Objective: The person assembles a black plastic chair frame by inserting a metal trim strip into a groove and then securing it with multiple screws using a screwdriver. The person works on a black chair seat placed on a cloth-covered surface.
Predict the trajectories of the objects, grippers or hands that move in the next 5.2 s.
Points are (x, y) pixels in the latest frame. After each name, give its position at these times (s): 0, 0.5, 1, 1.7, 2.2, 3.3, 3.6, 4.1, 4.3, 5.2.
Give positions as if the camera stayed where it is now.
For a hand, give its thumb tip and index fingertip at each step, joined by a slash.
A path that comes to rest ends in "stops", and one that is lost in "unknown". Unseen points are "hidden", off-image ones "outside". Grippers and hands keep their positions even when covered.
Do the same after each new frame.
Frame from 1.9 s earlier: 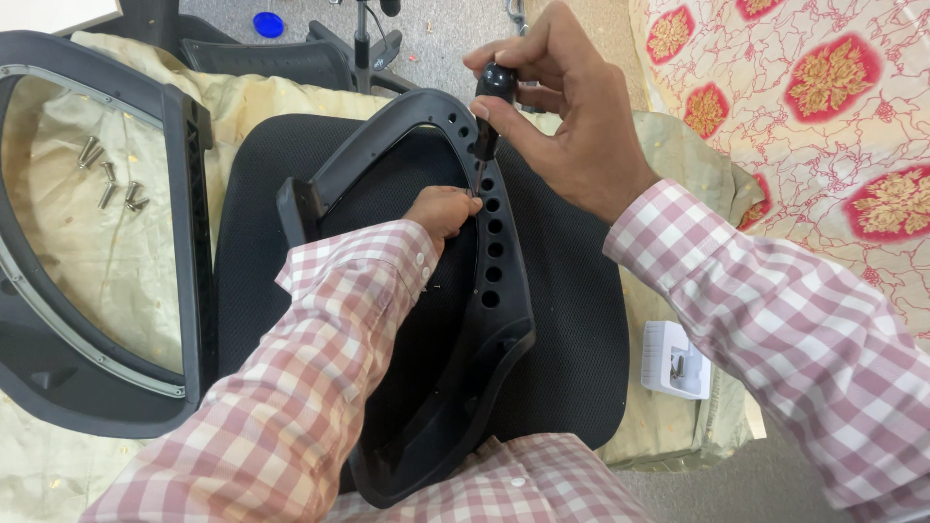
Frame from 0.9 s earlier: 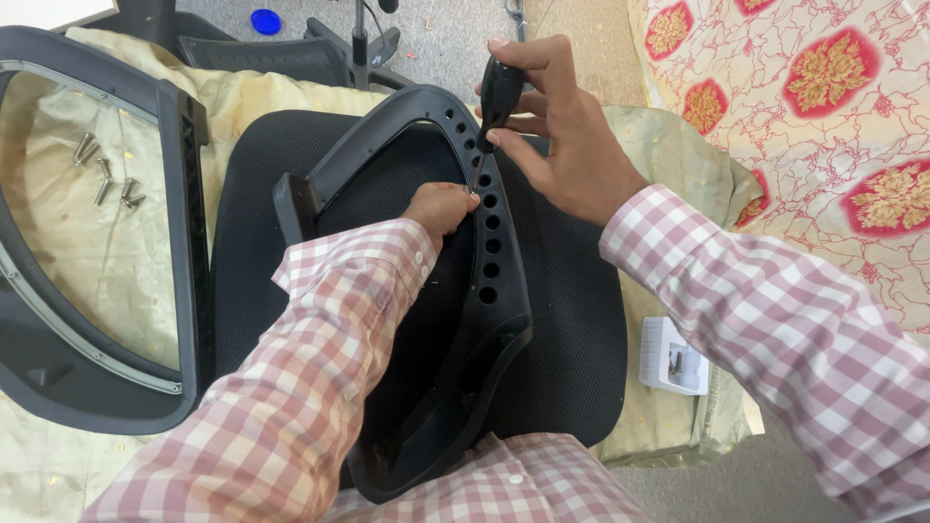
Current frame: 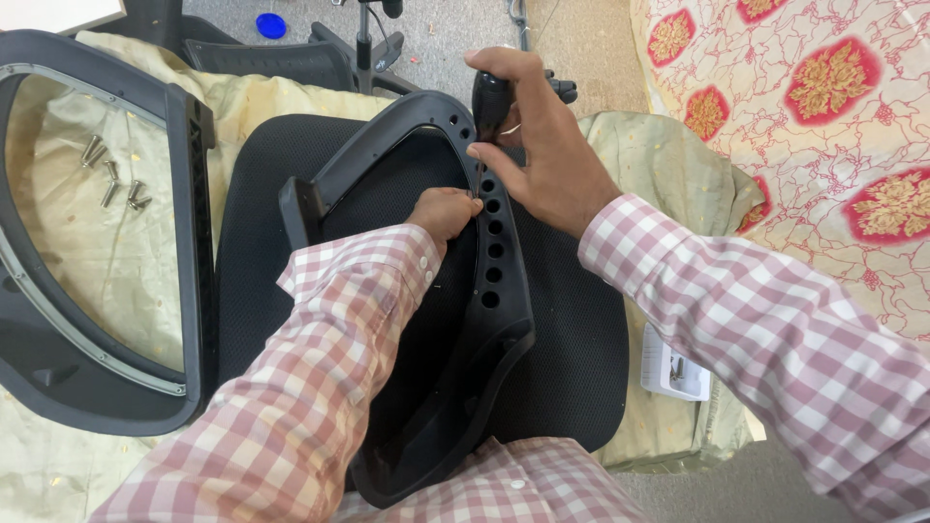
black-handled screwdriver: (488, 123) (490, 124) (499, 109) (486, 131) (522, 124) (501, 130) (504, 121) (517, 118) (519, 119) (590, 278)
black plastic armrest frame: (497, 312) (498, 313) (498, 312) (496, 313) (496, 314) (498, 313) (500, 314) (499, 313) (502, 318) (538, 335)
small silver screw: (478, 200) (480, 201) (480, 199) (478, 200) (476, 198) (482, 200) (483, 199) (481, 199) (482, 201) (528, 212)
left hand: (481, 200)/(483, 200) (482, 200)/(483, 201) (482, 200)/(484, 202) (481, 201)/(481, 202) (479, 201)/(480, 204) (483, 201)/(483, 202) (484, 200)/(484, 201) (483, 203)/(481, 200) (485, 207)/(483, 202) (464, 280)/(461, 278)
right hand: (474, 148)/(478, 60) (475, 158)/(497, 58) (483, 129)/(517, 40) (473, 160)/(490, 87) (492, 157)/(521, 117) (471, 165)/(506, 61) (493, 157)/(509, 55) (493, 153)/(538, 44) (503, 161)/(550, 51) (596, 278)/(650, 256)

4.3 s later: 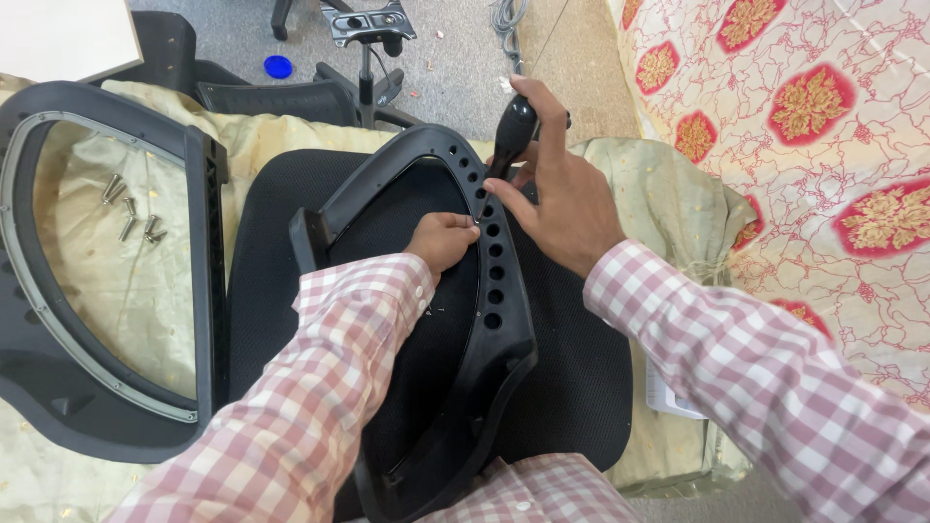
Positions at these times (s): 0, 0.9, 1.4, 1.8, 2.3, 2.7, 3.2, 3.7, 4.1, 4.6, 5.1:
black-handled screwdriver: (507, 148) (582, 295) (581, 309) (582, 308) (592, 307) (590, 321) (586, 327) stops
black plastic armrest frame: (498, 336) (532, 352) stops
small silver screw: (477, 224) (504, 234) stops
small silver screw: hidden (466, 314) (466, 314) (497, 324) (495, 323) (496, 339) (497, 343) (494, 347) (493, 353) (484, 357) (481, 352)
left hand: (480, 229)/(478, 223) (461, 300)/(458, 298) (464, 298)/(461, 297) (499, 314)/(495, 302) (490, 315)/(475, 291) (490, 336)/(475, 312) (489, 343)/(476, 319) (487, 352)/(470, 325) (485, 356)/(472, 332) (481, 365)/(465, 335) (479, 340)/(447, 296)
right hand: (493, 186)/(533, 87) (587, 295)/(640, 272) (592, 309)/(643, 289) (592, 309)/(640, 287) (608, 307)/(660, 284) (604, 320)/(652, 295) (601, 319)/(648, 316) (602, 324)/(651, 314) (602, 318)/(655, 307) (600, 333)/(641, 284) (603, 329)/(636, 291)

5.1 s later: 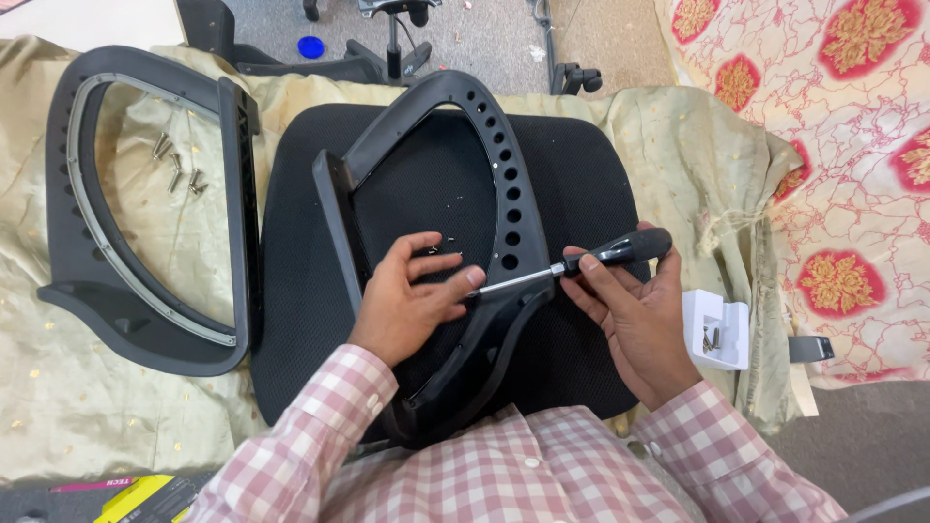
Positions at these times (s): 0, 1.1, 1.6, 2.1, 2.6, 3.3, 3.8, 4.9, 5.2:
black-handled screwdriver: (578, 263) (565, 277) (548, 267) (524, 278) (502, 280) (494, 288) (499, 276) (458, 270) (467, 268)
black plastic armrest frame: (514, 279) (510, 268) (503, 263) (502, 261) (493, 263) (490, 263) (490, 263) (502, 265) (507, 276)
small silver screw: (477, 291) (463, 321) (450, 327) stops
left hand: (471, 276)/(442, 238) (456, 344)/(458, 328) (450, 337)/(450, 319) stops
right hand: (596, 260)/(634, 224) (573, 276)/(623, 230) (538, 280)/(600, 207) (506, 296)/(556, 221) (483, 306)/(519, 231) (478, 313)/(507, 244) (457, 301)/(470, 246) (454, 307)/(444, 227) (448, 302)/(454, 219)

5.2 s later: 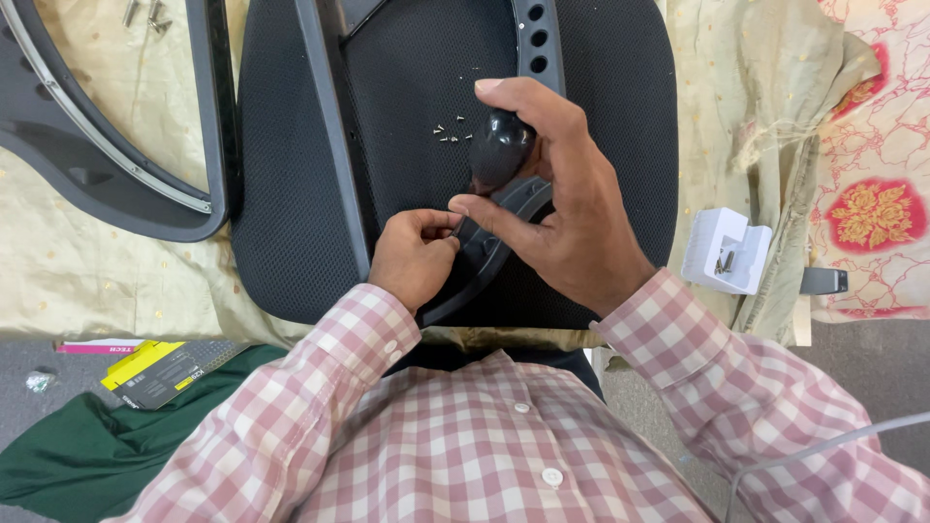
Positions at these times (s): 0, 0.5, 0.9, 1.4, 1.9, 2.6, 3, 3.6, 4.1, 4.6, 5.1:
black-handled screwdriver: (491, 163) (489, 165) (499, 162) (493, 162) (476, 164) (495, 169) (459, 183) (499, 167) (496, 183) (511, 165) (505, 167)
black plastic armrest frame: (529, 182) (527, 185) (525, 189) (547, 115) (547, 117) (545, 101) (543, 141) (553, 116) (546, 128) (539, 106) (538, 102)
left hand: (453, 242)/(458, 223) (452, 243)/(460, 227) (456, 243)/(459, 225) (455, 244)/(460, 227) (456, 243)/(459, 229) (454, 243)/(461, 228) (462, 240)/(470, 238) (462, 243)/(463, 230) stops
right hand: (459, 203)/(485, 87) (456, 193)/(519, 92) (460, 201)/(523, 96) (471, 219)/(529, 117) (464, 226)/(493, 135) (462, 215)/(494, 103) (448, 239)/(460, 123) (448, 213)/(471, 160) (459, 223)/(463, 198) (460, 212)/(480, 181) (462, 217)/(481, 189)

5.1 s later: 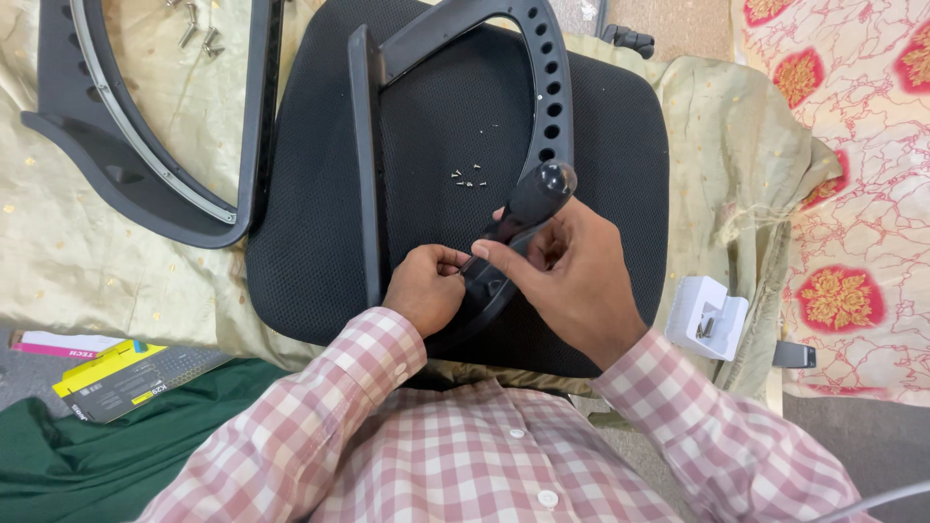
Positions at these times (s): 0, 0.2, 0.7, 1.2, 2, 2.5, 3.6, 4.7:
black-handled screwdriver: (525, 212) (521, 226) (521, 216) (510, 204) (520, 214) (509, 220) (560, 206) (655, 126)
black plastic armrest frame: (549, 160) (552, 171) (545, 164) (545, 152) (542, 151) (546, 155) (523, 233) (520, 242)
small silver screw: hidden hidden hidden hidden hidden hidden (473, 202) (487, 139)
left hand: (459, 278)/(467, 268) (459, 275)/(463, 267) (457, 277)/(468, 264) (452, 276)/(461, 262) (456, 276)/(466, 263) (456, 276)/(464, 264) (368, 241)/(346, 196) (469, 132)/(478, 119)
right hand: (481, 251)/(499, 229) (467, 254)/(492, 235) (494, 251)/(490, 214) (474, 250)/(489, 207) (483, 241)/(498, 182) (463, 242)/(511, 211) (534, 212)/(561, 184) (688, 118)/(700, 101)

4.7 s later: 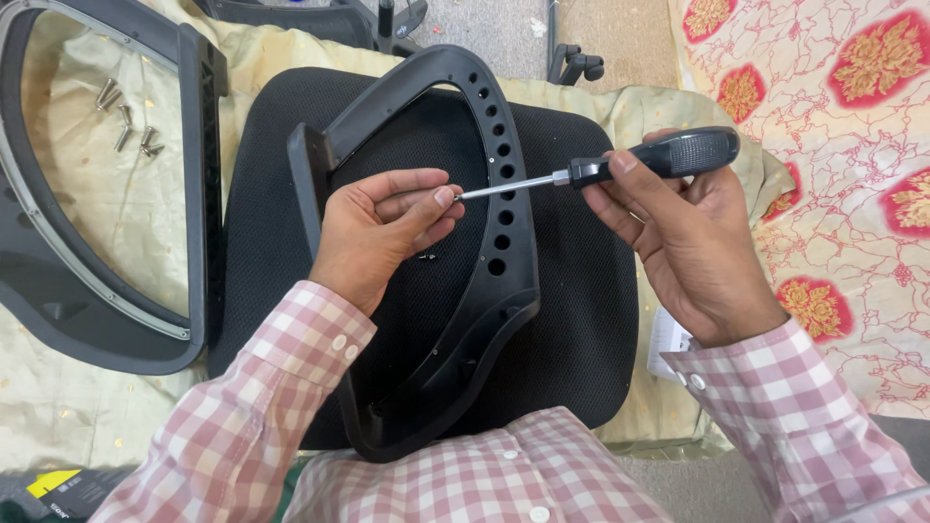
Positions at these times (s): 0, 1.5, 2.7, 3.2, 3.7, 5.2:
black-handled screwdriver: (603, 169) (532, 18) (552, 38) (480, 9) (476, 13) (515, 9)
small silver screw: (456, 198) (459, 72) (470, 91) (437, 65) (439, 62) (445, 75)
left hand: (439, 193)/(446, 179) (426, 76)/(447, 81) (426, 60)/(442, 71) (430, 62)/(447, 72) (434, 64)/(449, 72) (440, 79)/(453, 79)
right hand: (629, 159)/(637, 144) (529, 23)/outside (542, 49)/(577, 2) (487, 6)/outside outside outside

